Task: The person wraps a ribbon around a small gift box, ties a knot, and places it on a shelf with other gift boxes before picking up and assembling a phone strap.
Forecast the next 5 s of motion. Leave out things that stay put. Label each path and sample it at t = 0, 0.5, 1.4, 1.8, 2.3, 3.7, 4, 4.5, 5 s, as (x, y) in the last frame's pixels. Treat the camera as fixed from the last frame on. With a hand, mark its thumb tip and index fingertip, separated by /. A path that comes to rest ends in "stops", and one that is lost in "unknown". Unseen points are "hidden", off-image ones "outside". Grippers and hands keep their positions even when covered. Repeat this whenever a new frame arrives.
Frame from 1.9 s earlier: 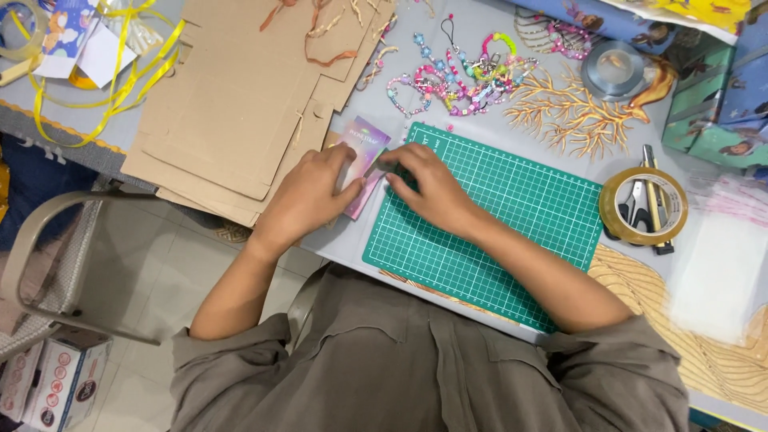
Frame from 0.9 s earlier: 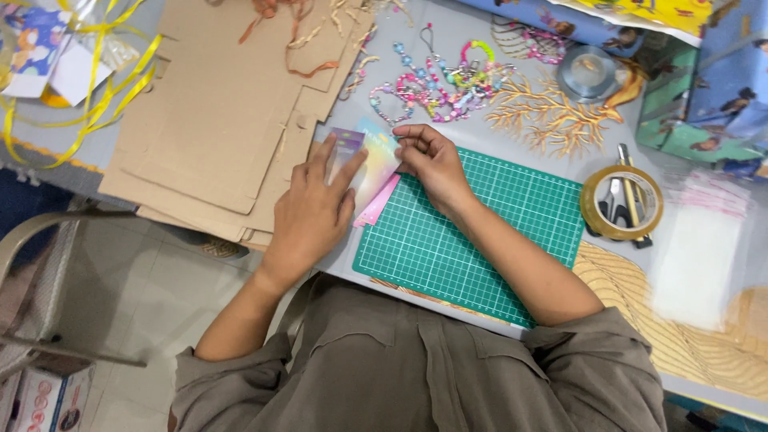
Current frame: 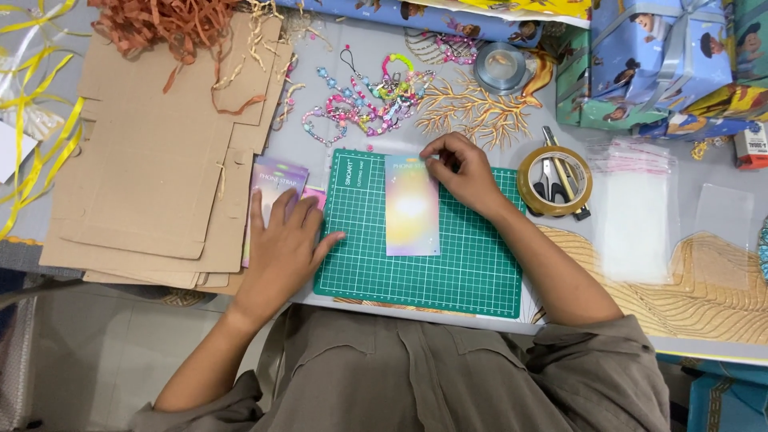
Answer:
neon yellow and pink beaded strap: (397, 70) (397, 70) (403, 73) (434, 90) (450, 102) (447, 105) (448, 103) (445, 101) (439, 104)
tangle of pink and blue beaded straps: (371, 103) (404, 86) (397, 92) (391, 99) (396, 110) (403, 110) (405, 105) (395, 103) (378, 107)
stack of purple and pink backing cards: (278, 202) (301, 210) stops
left hand: (347, 235)/(322, 214) (394, 93)/(397, 73) (395, 42)/(410, 47) (386, 72)/(391, 66) (363, 105)/(369, 104) (392, 138)/(393, 125) (387, 110)/(386, 112) (382, 69)/(381, 73) (347, 93)/(347, 91)
right hand: (429, 163)/(424, 153) (428, 158)/(424, 150) (429, 117)/(426, 96) (448, 75)/(448, 77) (454, 84)/(453, 82) (453, 87)/(457, 79) (451, 87)/(454, 79) (451, 87)/(453, 80) (434, 99)/(431, 92)

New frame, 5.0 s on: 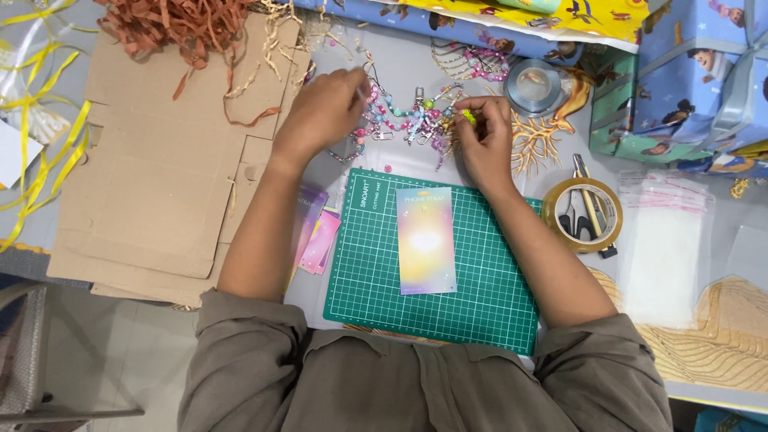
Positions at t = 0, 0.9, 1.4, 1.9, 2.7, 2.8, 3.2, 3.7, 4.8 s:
neon yellow and pink beaded strap: (463, 116) (461, 117) (461, 118) (464, 113) (463, 115) (464, 115) (462, 116) (466, 110) (508, 91)
tangle of pink and blue beaded straps: (398, 119) (401, 114) (401, 117) (401, 119) (414, 120) (409, 116) (400, 111) (400, 115) (389, 100)
left hand: (366, 105)/(366, 102) (371, 73)/(364, 82) (351, 41)/(358, 56) (355, 54)/(354, 70) (397, 108)/(395, 108) (388, 69)/(387, 79) (361, 47)/(357, 67) (369, 53)/(364, 70) (439, 122)/(446, 113)
right hand: (460, 115)/(457, 108) (460, 119)/(454, 110) (460, 118)/(454, 110) (463, 114)/(461, 106) (460, 116)/(458, 104) (461, 114)/(458, 108) (458, 114)/(456, 107) (467, 106)/(463, 97) (533, 70)/(532, 54)

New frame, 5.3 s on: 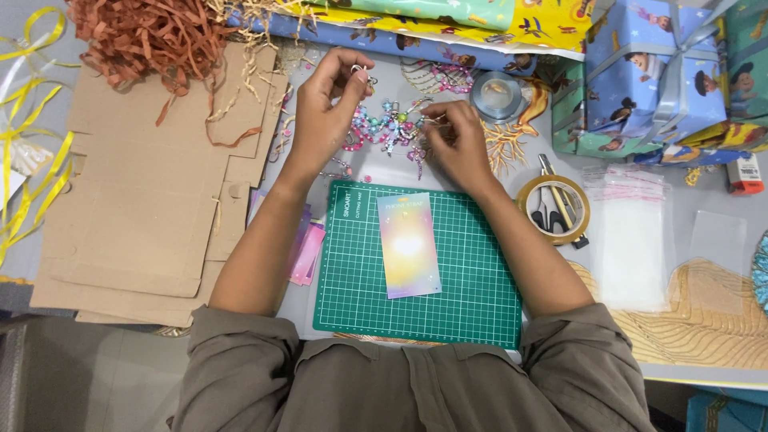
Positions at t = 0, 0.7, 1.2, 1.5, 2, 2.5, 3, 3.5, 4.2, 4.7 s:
pastel yellow gradient backing card: (408, 245) (408, 245) (408, 245) (411, 241) (410, 223) (410, 211) (421, 206) (421, 200) (427, 193) (436, 199)
neon yellow and pink beaded strap: (427, 124) (401, 145) (422, 140) (439, 130) (413, 213) (416, 211) (438, 214) (436, 212) (435, 201) (438, 201)
tangle of pink and blue beaded straps: (384, 126) (368, 130) (393, 128) (374, 106) stops
left hand: (362, 73)/(371, 69) (404, 123)/(410, 117) (379, 149)/(377, 139) (404, 220)/(403, 180) (396, 212)/(394, 164) (408, 162)/(408, 155) (402, 177)/(408, 160) (402, 181)/(402, 161) (408, 174)/(405, 154) (416, 177)/(415, 183)
right hand: (424, 124)/(424, 114) (413, 132)/(403, 126) (437, 110)/(432, 97) (453, 105)/(452, 90) (405, 182)/(407, 173) (422, 184)/(425, 173) (418, 191)/(427, 175) (422, 197)/(423, 185) (428, 189)/(432, 181) (427, 186)/(430, 176)

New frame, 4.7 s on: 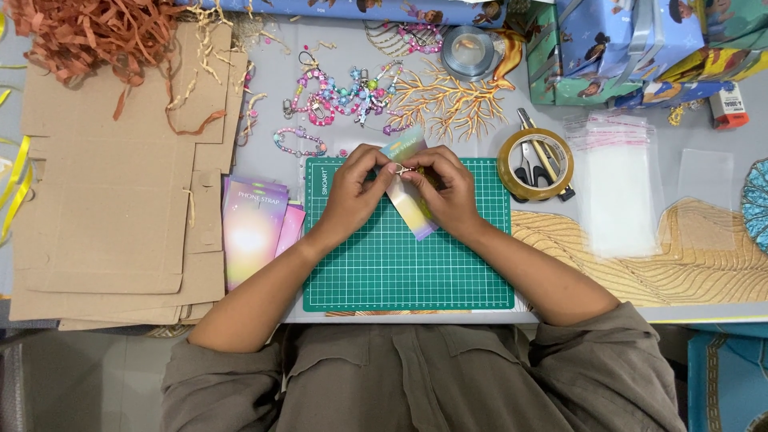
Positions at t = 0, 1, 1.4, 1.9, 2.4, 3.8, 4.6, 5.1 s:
pastel yellow gradient backing card: (410, 186) (410, 185) (410, 184) (406, 180) (406, 183) (407, 184) (399, 181) (393, 174)
left hand: (391, 164)/(392, 170) (388, 164)/(392, 173) (388, 165)/(390, 173) (378, 164)/(372, 148) (381, 164)/(369, 143) (389, 173)/(388, 152) (375, 165)/(376, 151) (396, 166)/(379, 137)
right hand: (404, 173)/(406, 162) (396, 181)/(409, 164) (402, 176)/(406, 161) (404, 175)/(405, 156) (407, 172)/(409, 156) (406, 170)/(411, 153) (395, 178)/(402, 174) (411, 157)/(426, 129)

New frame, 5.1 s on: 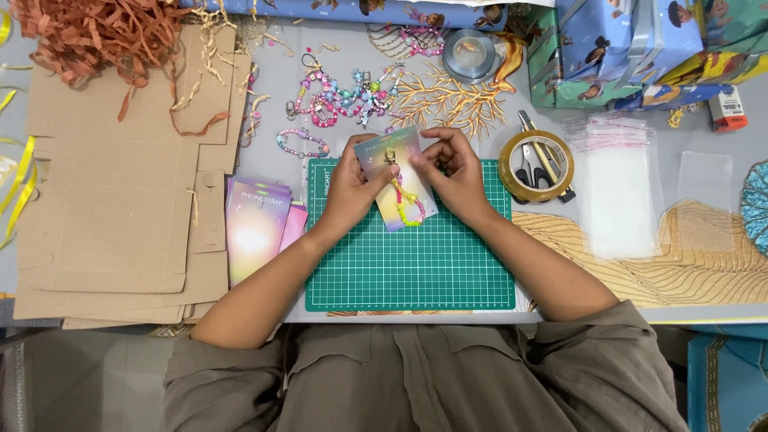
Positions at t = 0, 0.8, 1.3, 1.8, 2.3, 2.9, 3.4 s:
pastel yellow gradient backing card: (396, 178) (385, 154) (366, 141) (391, 165) (396, 166) (395, 162) (415, 175)
neon yellow and pink beaded strap: (406, 198) (401, 176) (389, 165) (400, 190) (404, 192) (404, 190) (417, 203)
left hand: (398, 169)/(381, 140) (377, 139)/(374, 143) (360, 125)/(357, 128) (385, 148)/(384, 159) (389, 149)/(389, 157) (405, 167)/(394, 156) (424, 182)/(417, 160)
right hand: (413, 160)/(428, 133) (406, 176)/(410, 155) (401, 193)/(400, 172) (395, 184)/(398, 174) (395, 180)/(402, 170) (402, 173)/(406, 167) (411, 160)/(430, 119)

